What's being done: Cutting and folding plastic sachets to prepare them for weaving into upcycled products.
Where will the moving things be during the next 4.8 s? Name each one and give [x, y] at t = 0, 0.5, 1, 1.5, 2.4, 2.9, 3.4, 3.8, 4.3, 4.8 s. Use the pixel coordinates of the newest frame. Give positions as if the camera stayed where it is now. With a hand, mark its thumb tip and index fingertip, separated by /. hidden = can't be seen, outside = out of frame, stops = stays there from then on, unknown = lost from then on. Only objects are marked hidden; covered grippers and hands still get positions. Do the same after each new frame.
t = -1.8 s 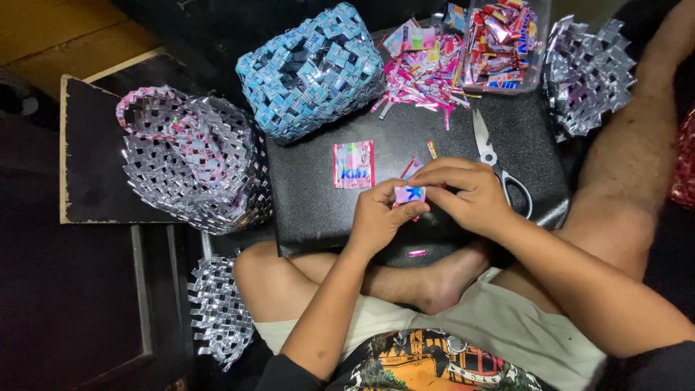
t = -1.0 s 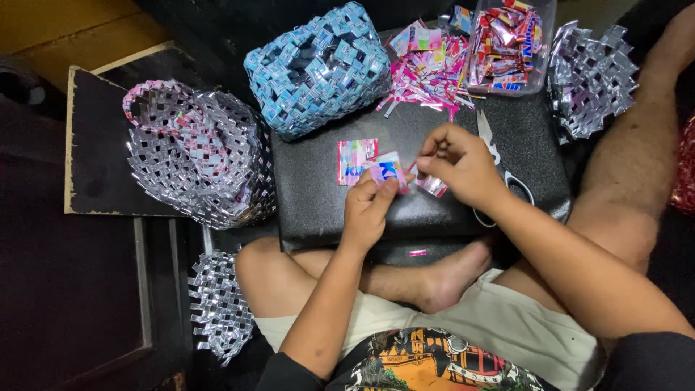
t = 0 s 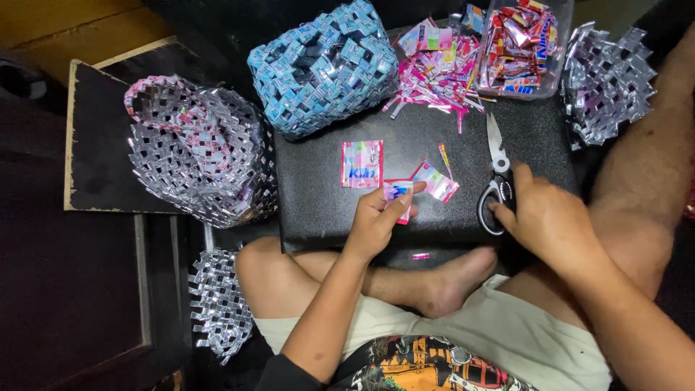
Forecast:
black and grey scissors: [501, 171] [461, 177] [431, 213] [429, 215] [429, 217] [431, 211] [505, 161] stops
pink sachet piece with blue lettering: [399, 198] [390, 180] [383, 184] [386, 187] [387, 187] [387, 184] [409, 186] [432, 208] [454, 223] [430, 196]
left hand: [406, 201]/[419, 189] [393, 191]/[406, 186] [382, 198]/[384, 208] [389, 201]/[386, 213] [390, 201]/[386, 213] [390, 197]/[386, 209] [411, 206]/[427, 186] [445, 233]/[453, 212] [464, 255]/[461, 225] [438, 204]/[442, 192]
right hand: [499, 206]/[525, 173] [488, 210]/[473, 179] [436, 246]/[426, 215] [435, 244]/[422, 220] [433, 244]/[424, 223] [434, 246]/[430, 217] [514, 189]/[530, 167] [469, 199]/[458, 194] [451, 213]/[448, 226] [477, 203]/[475, 202]

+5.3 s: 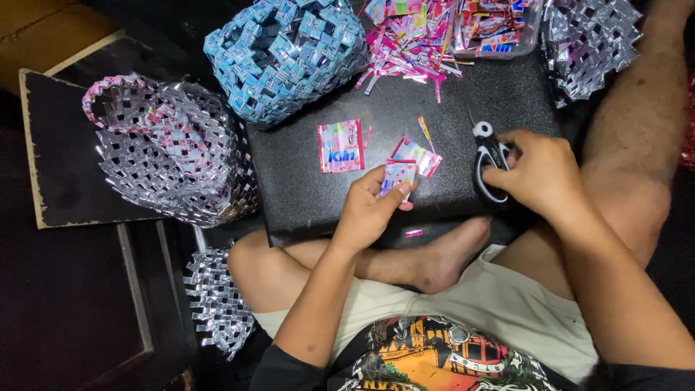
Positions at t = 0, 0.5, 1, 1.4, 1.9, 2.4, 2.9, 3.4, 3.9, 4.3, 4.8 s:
black and grey scissors: [486, 139] [440, 173] [430, 192] [428, 196] [429, 197] [430, 199] [429, 200] [429, 201] [429, 202] [437, 182] [478, 134]
pink sachet piece with blue lettering: [399, 179] [381, 175] [373, 180] [373, 182] [375, 183] [375, 182] [375, 183] [374, 184] [374, 184] [376, 183] [385, 179]
left hand: [407, 188]/[411, 173] [390, 186]/[391, 170] [379, 194]/[384, 175] [378, 196]/[384, 181] [379, 197]/[386, 185] [380, 197]/[386, 182] [379, 197]/[385, 186] [377, 199]/[385, 189] [376, 200]/[385, 190] [380, 198]/[387, 185] [379, 173]/[390, 184]
right hand: [492, 174]/[504, 142] [444, 211]/[441, 165] [440, 222]/[426, 189] [441, 224]/[424, 194] [441, 224]/[423, 194] [439, 224]/[424, 195] [437, 223]/[425, 198] [439, 226]/[428, 200] [439, 227]/[427, 200] [437, 205]/[436, 175] [475, 163]/[497, 130]

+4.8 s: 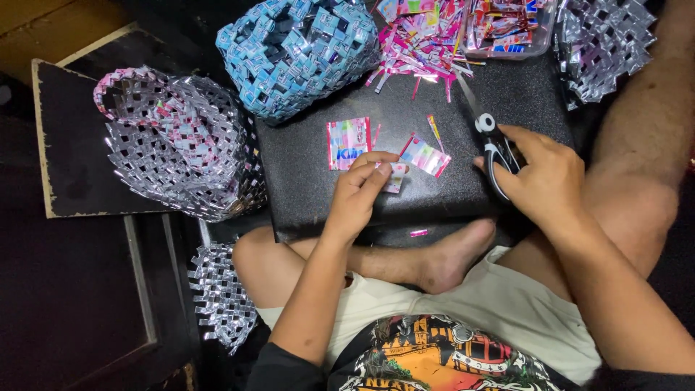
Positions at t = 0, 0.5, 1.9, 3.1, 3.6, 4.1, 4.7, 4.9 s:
black and grey scissors: [489, 131] [497, 126] [510, 118] stops
pink sachet piece with blue lettering: [392, 176] [405, 169] [427, 226] [415, 160] [434, 171] [415, 166] [411, 172] [410, 171]
left hand: [386, 170]/[397, 182] [396, 194]/[415, 160] [420, 227]/[412, 215] [423, 166]/[400, 166] [453, 186]/[434, 188] [412, 168]/[410, 185] [417, 181]/[409, 187] [419, 181]/[408, 191]
right hand: [483, 161]/[506, 129] [506, 157]/[522, 132] [449, 242]/[434, 237] [423, 138]/[427, 145] [438, 150]/[454, 173] [427, 155]/[429, 160] [419, 168]/[431, 174] [424, 168]/[424, 167]

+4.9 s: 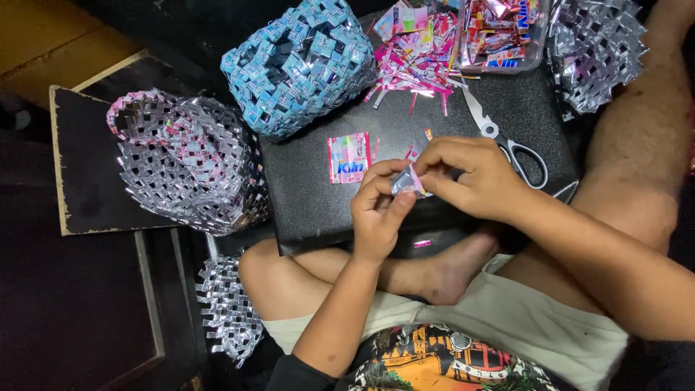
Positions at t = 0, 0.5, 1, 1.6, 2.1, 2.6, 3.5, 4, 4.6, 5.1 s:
pink sachet piece with blue lettering: [407, 181] [418, 183] [421, 155] [385, 170] [394, 168] [391, 162] [399, 179] [411, 164] [531, 53] hidden
pastel striped sachet piece: [419, 163] [419, 163] [419, 163] [419, 163] [419, 163] [419, 163] [419, 163] [419, 163] [419, 163] [401, 158]
left hand: [417, 191]/[407, 201] [422, 185]/[396, 164] [425, 173]/[411, 167] [383, 182]/[378, 186] [386, 184]/[389, 188] [380, 173]/[382, 175] [388, 169]/[384, 173] [412, 182]/[410, 185] [425, 169]/[393, 142] [394, 171]/[383, 163]
right hand: [421, 178]/[421, 178] [424, 173]/[431, 173] [431, 160]/[445, 163] [430, 152]/[444, 169] [405, 167]/[412, 171] [407, 156]/[410, 164] [409, 167]/[410, 169] [434, 137]/[432, 145] [528, 57]/[538, 33] [612, 37]/[612, 15]

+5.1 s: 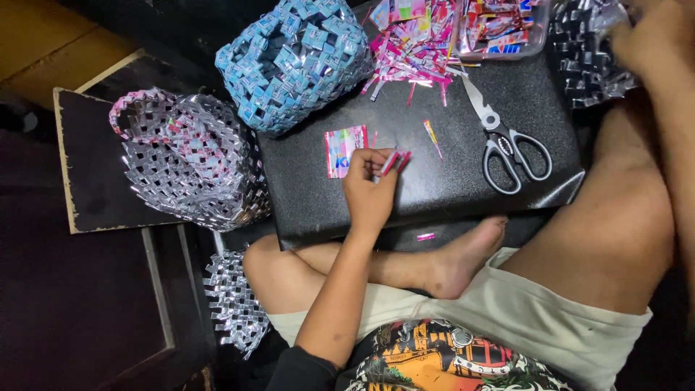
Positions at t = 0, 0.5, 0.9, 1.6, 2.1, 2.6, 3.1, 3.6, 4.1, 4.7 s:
pastel striped sachet piece: [394, 163] [424, 164] [404, 166] [405, 174] [410, 174] [410, 171] [411, 171] [414, 162] [407, 148] [410, 151]
thin yellow and pink wrapper strip: [432, 137] [432, 137] [432, 137] [418, 107] stops
left hand: [393, 170]/[382, 163] [428, 166]/[416, 162] [405, 164]/[395, 162] [414, 166]/[409, 157] [408, 163]/[409, 186] [408, 165]/[401, 189] [406, 170]/[401, 190] [410, 169]/[412, 180] [404, 163]/[385, 159] [418, 183]/[408, 166]
right hand: [622, 27]/[622, 3] [440, 134]/[437, 142] [451, 114]/[438, 96] [439, 118]/[426, 108] [429, 174]/[424, 168] [425, 172]/[424, 164] [419, 160]/[419, 163] [425, 142]/[426, 157] [420, 150]/[420, 162] [422, 149]/[423, 165]

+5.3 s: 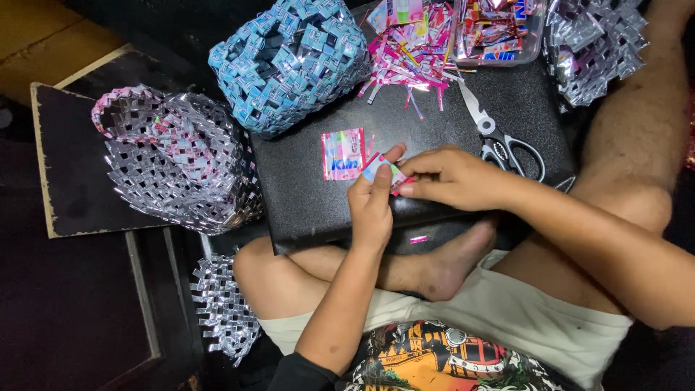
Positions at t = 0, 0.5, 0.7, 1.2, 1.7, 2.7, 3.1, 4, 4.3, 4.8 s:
black and grey scissors: [491, 130] [492, 127] [495, 134] [458, 170] [444, 198] [440, 203] [439, 202] [440, 201] [456, 154] [485, 140]
pastel striped sachet piece: [388, 175] [386, 174] [398, 178] [392, 186] [390, 188] [391, 191] [390, 189] [389, 190] [395, 189] [419, 197]
left hand: [385, 167]/[392, 147] [393, 181]/[408, 169] [395, 187]/[422, 171] [381, 196]/[413, 188] [379, 196]/[409, 194] [386, 200]/[393, 213] [383, 199]/[396, 207] [381, 199]/[405, 198] [388, 201]/[415, 193] [416, 218]/[445, 202]
right hand: [407, 192]/[399, 186] [502, 175]/[529, 150] [509, 179]/[519, 122] [473, 215]/[457, 175] [462, 238]/[441, 198] [452, 238]/[435, 206] [451, 235]/[436, 207] [451, 230]/[440, 205] [458, 188]/[468, 151] [484, 169]/[485, 155]

